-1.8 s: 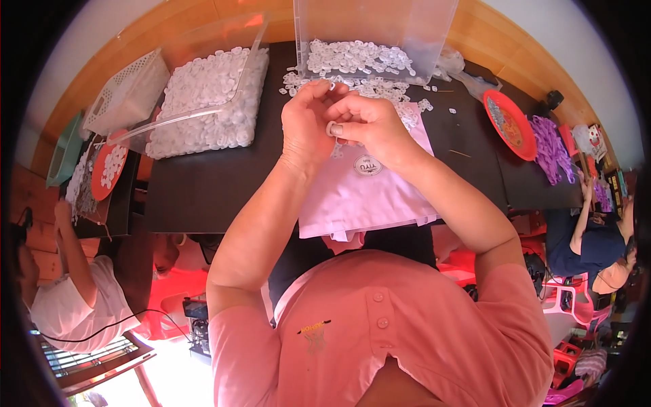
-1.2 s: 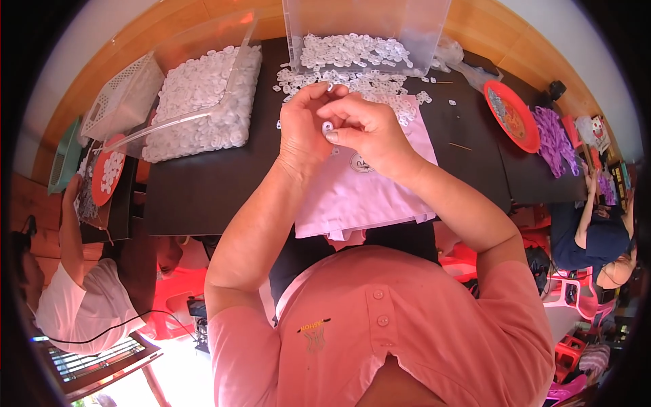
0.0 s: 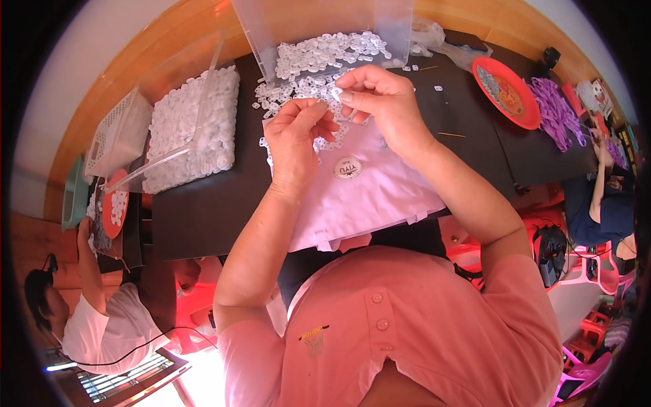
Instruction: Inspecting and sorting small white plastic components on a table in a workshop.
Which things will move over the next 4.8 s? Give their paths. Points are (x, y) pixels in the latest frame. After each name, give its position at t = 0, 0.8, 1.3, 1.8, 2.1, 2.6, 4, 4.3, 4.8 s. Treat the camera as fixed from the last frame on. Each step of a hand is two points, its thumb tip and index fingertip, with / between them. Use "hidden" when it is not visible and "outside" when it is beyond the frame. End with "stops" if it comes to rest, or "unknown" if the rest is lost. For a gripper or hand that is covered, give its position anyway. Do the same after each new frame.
small white plastic component: (337, 94) (336, 94) (338, 92) (333, 98) (337, 101) (342, 115) (339, 127) (339, 137) (333, 131)
left hand: (320, 104)/(322, 107) (322, 106)/(324, 108) (323, 107)/(325, 110) (324, 107)/(328, 111) (332, 109)/(329, 103) (349, 126)/(340, 107) (352, 138)/(337, 121) (354, 147)/(337, 129) (346, 138)/(334, 123)
right hand: (345, 95)/(341, 87) (344, 96)/(341, 88) (348, 94)/(343, 85) (344, 98)/(340, 90) (347, 97)/(342, 89) (351, 106)/(343, 102) (348, 116)/(348, 132) (346, 130)/(349, 141) (343, 123)/(345, 138)

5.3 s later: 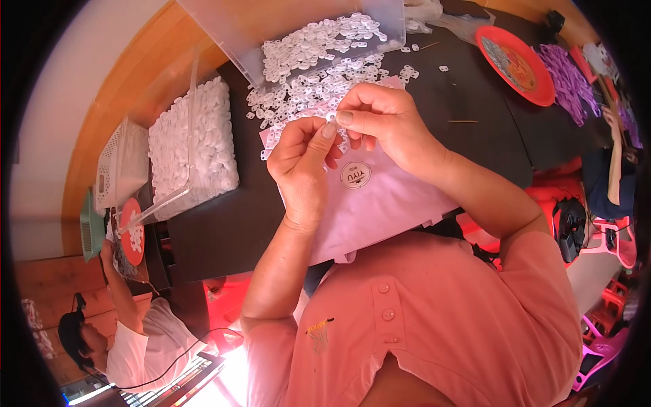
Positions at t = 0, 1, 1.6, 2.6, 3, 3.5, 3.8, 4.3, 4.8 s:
small white plastic component: (332, 117) (335, 122) (340, 108) (338, 114) (336, 117) (347, 106) (421, 85) (425, 86) (427, 88)
left hand: (328, 126)/(328, 125) (329, 132)/(333, 132) (327, 128)/(330, 130) (333, 123)/(334, 126) (331, 126)/(334, 129) (321, 117)/(327, 119) (335, 121)/(335, 122) (342, 126)/(341, 126) (346, 130)/(343, 130)
right hand: (339, 116)/(342, 123) (343, 118)/(351, 121) (345, 107)/(345, 112) (345, 108)/(345, 115) (340, 117)/(346, 122) (353, 103)/(359, 110) (420, 83)/(428, 81) (430, 88)/(437, 83) (429, 90)/(434, 84)

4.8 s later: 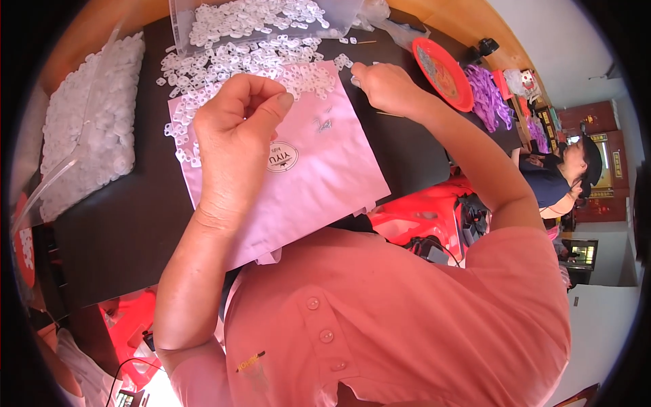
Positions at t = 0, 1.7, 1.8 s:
small white plastic component: (355, 80) (299, 114) (298, 112)
left hand: (287, 99)/(282, 100) (312, 127)/(303, 109) (311, 123)/(301, 106)
right hand: (357, 83)/(362, 78) (309, 110)/(317, 125) (307, 107)/(314, 122)

